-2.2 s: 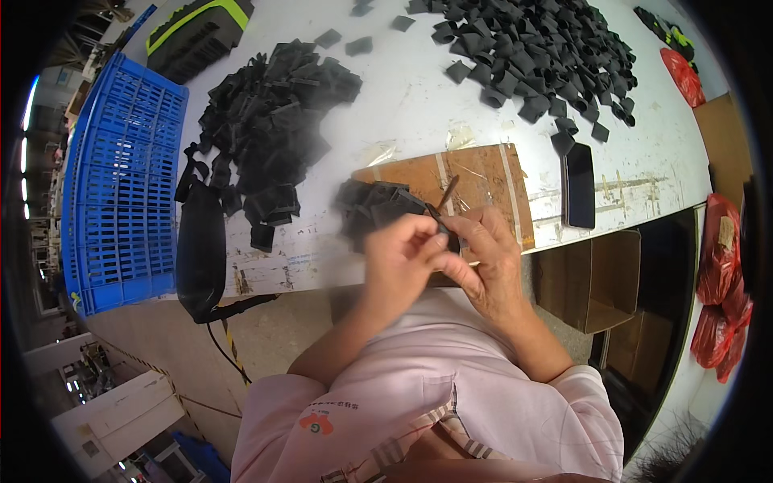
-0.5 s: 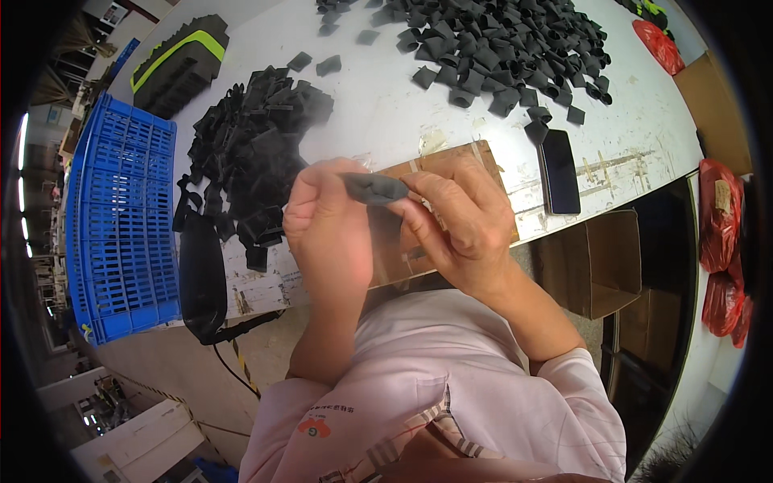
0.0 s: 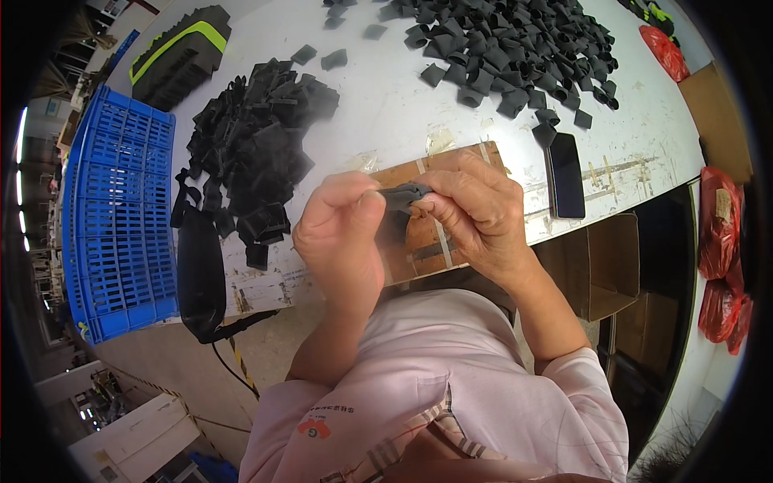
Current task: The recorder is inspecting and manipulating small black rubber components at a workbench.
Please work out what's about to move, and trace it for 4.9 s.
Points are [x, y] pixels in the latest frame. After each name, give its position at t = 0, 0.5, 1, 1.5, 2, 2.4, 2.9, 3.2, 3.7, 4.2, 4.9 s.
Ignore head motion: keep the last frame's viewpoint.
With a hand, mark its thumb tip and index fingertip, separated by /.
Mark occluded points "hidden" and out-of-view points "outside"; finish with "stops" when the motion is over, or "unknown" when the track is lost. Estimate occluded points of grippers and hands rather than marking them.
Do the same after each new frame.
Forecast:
small black sleeve piece: hidden hidden hidden hidden hidden hidden [394, 209] [422, 249] [427, 237] [422, 229] [422, 213]
left hand: [366, 196]/[367, 193] [391, 204]/[390, 188] [373, 212]/[377, 193] [401, 199]/[411, 187] [404, 234]/[393, 226] [387, 231]/[384, 226] [397, 224]/[395, 221] [399, 250]/[398, 247] [404, 243]/[411, 237] [419, 245]/[417, 236] [389, 202]/[395, 179]
right hand: [416, 203]/[421, 180] [414, 210]/[420, 180] [425, 208]/[424, 182] [434, 209]/[433, 192] [441, 230]/[441, 237] [430, 243]/[435, 233] [437, 247]/[443, 238] [411, 271]/[418, 248] [442, 258]/[449, 243] [431, 254]/[432, 232] [442, 191]/[443, 220]

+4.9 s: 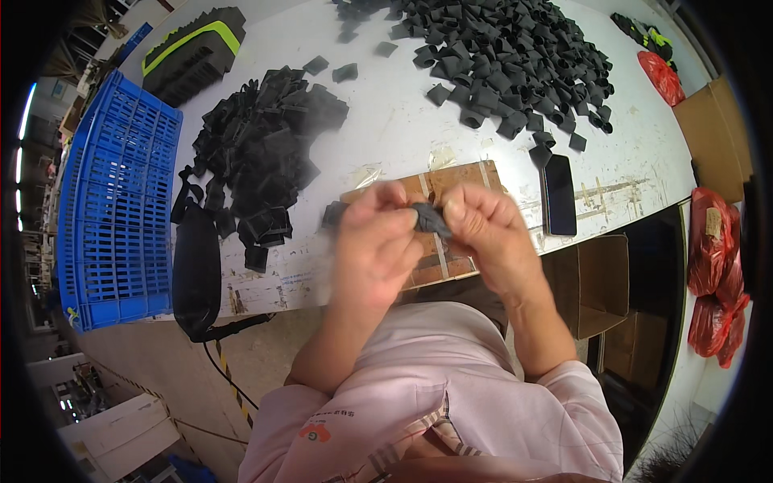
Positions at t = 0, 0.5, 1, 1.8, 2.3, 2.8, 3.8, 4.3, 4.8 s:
small black sleeve piece: [430, 220] [432, 208] [407, 199] [407, 204] [449, 206] [417, 203] [424, 205] hidden hidden
left hand: [399, 208]/[406, 187] [406, 195]/[391, 152] [371, 192]/[382, 188] [367, 202]/[374, 198] [415, 213]/[413, 190] [395, 199]/[402, 188] [409, 207]/[408, 198] [374, 263]/[379, 235] [373, 254]/[380, 245]
right hand: [450, 199]/[449, 227] [451, 188]/[453, 186] [423, 221]/[428, 193] [434, 212]/[437, 191] [468, 222]/[469, 202] [424, 230]/[435, 198] [449, 223]/[446, 205] [451, 233]/[445, 244] [425, 263]/[426, 268]

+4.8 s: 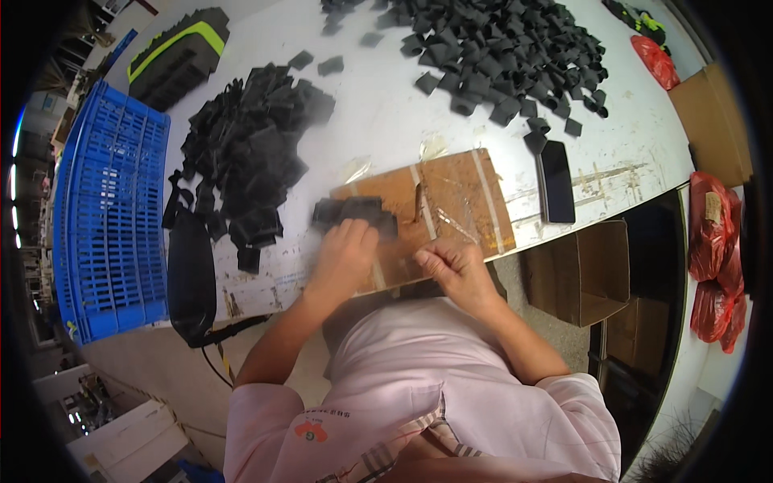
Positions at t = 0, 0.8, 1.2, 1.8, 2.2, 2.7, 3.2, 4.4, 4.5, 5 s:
small black sleeve piece: hidden [417, 230] [423, 242] [416, 203] [415, 204] [395, 200] [399, 206] hidden hidden hidden
left hand: [367, 248]/[373, 239] [394, 233]/[386, 223] [395, 241]/[389, 227] [388, 198]/[393, 174] [397, 207]/[393, 185] [356, 189]/[366, 186] [365, 204]/[369, 197] [441, 456]/[406, 445] [369, 268]/[366, 299] [359, 247]/[361, 231]
right hand: [420, 256]/[421, 261] [429, 235]/[428, 221] [435, 227]/[436, 241] [421, 164]/[426, 194] [418, 175]/[424, 203] [411, 226]/[423, 184] [425, 204]/[426, 192] [444, 239]/[447, 256] [428, 248]/[432, 253] [405, 248]/[404, 241]

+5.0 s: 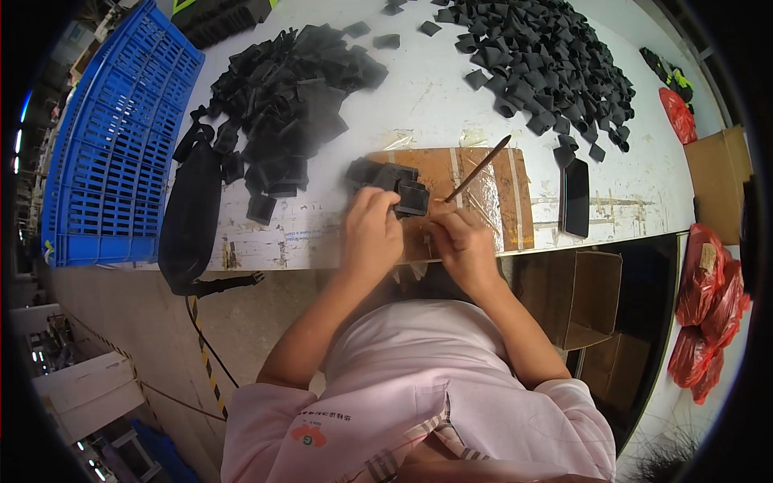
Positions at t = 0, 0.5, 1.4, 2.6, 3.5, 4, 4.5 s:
small black sleeve piece: hidden [424, 201] [455, 225] [479, 159] [465, 156] stops
left hand: [390, 215]/[397, 199] [400, 220]/[398, 210] [450, 237]/[450, 235] [444, 155]/[454, 136] [433, 146]/[436, 145] [440, 147]/[444, 142] [433, 142]/[439, 143]
right hand: [435, 226]/[436, 219] [436, 211]/[438, 205] [457, 234]/[463, 223] [499, 129]/[490, 159] [487, 174]/[495, 150] [480, 178]/[492, 157] [481, 167]/[486, 154]

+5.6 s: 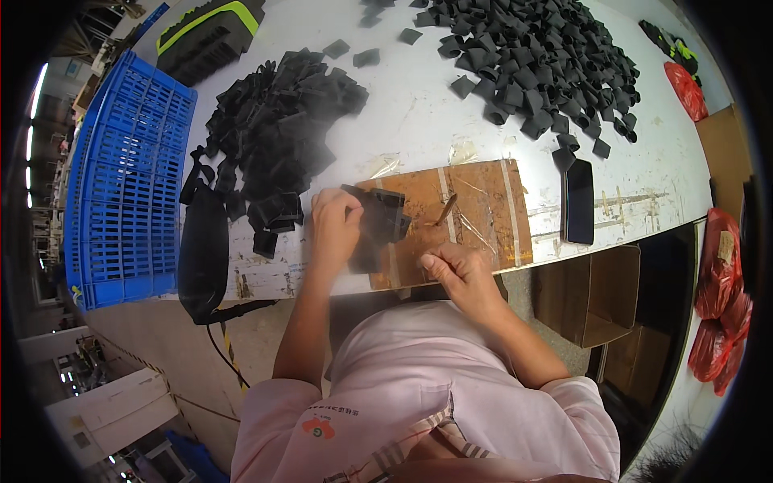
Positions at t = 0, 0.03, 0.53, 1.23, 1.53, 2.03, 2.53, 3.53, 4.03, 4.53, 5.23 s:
small black sleeve piece: hidden hidden [440, 243] [439, 245] [429, 237] [433, 242] [445, 210] [443, 201] [444, 202] [439, 201] [431, 200]
left hand: [354, 212]/[352, 204] [354, 211]/[352, 204] [410, 244]/[422, 229] [421, 252]/[425, 245] [430, 251]/[429, 250] [422, 242]/[423, 224] [415, 204]/[427, 184] [435, 200]/[435, 180] [424, 185]/[428, 177] [414, 192]/[416, 188] [432, 193]/[438, 182]
right hand: [427, 257]/[431, 260] [424, 258]/[428, 257] [444, 230]/[430, 238] [442, 237]/[430, 242] [431, 258]/[440, 237] [449, 238]/[445, 238] [457, 180]/[457, 207] [450, 218]/[442, 188] [444, 223]/[455, 186] [461, 213]/[462, 190] [457, 203]/[462, 194]

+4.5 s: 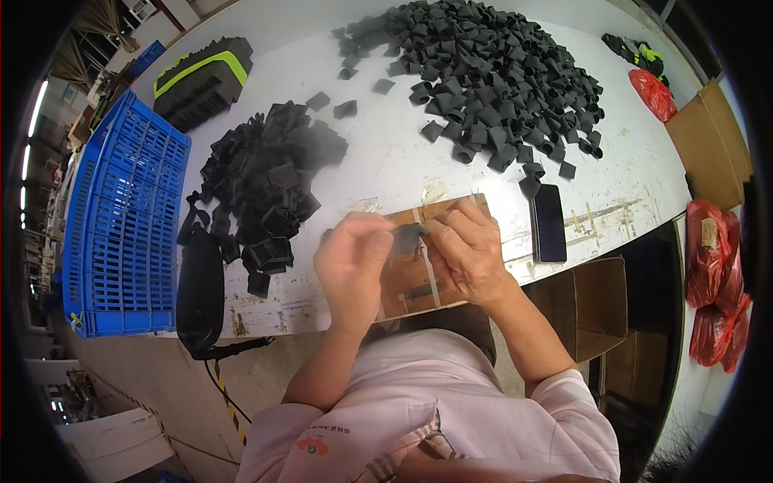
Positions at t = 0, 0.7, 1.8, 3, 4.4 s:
small black sleeve piece: [407, 238] [400, 238] [429, 265] hidden hidden
small black sleeve piece: hidden hidden hidden [336, 245] [386, 281]
left hand: [384, 232]/[386, 229] [400, 232]/[404, 222] [415, 271]/[410, 264] [333, 256]/[333, 245] [389, 294]/[388, 294]
right hand: [429, 247]/[426, 227] [424, 238]/[426, 230] [445, 267]/[437, 283] [408, 295]/[411, 293] [394, 296]/[397, 283]

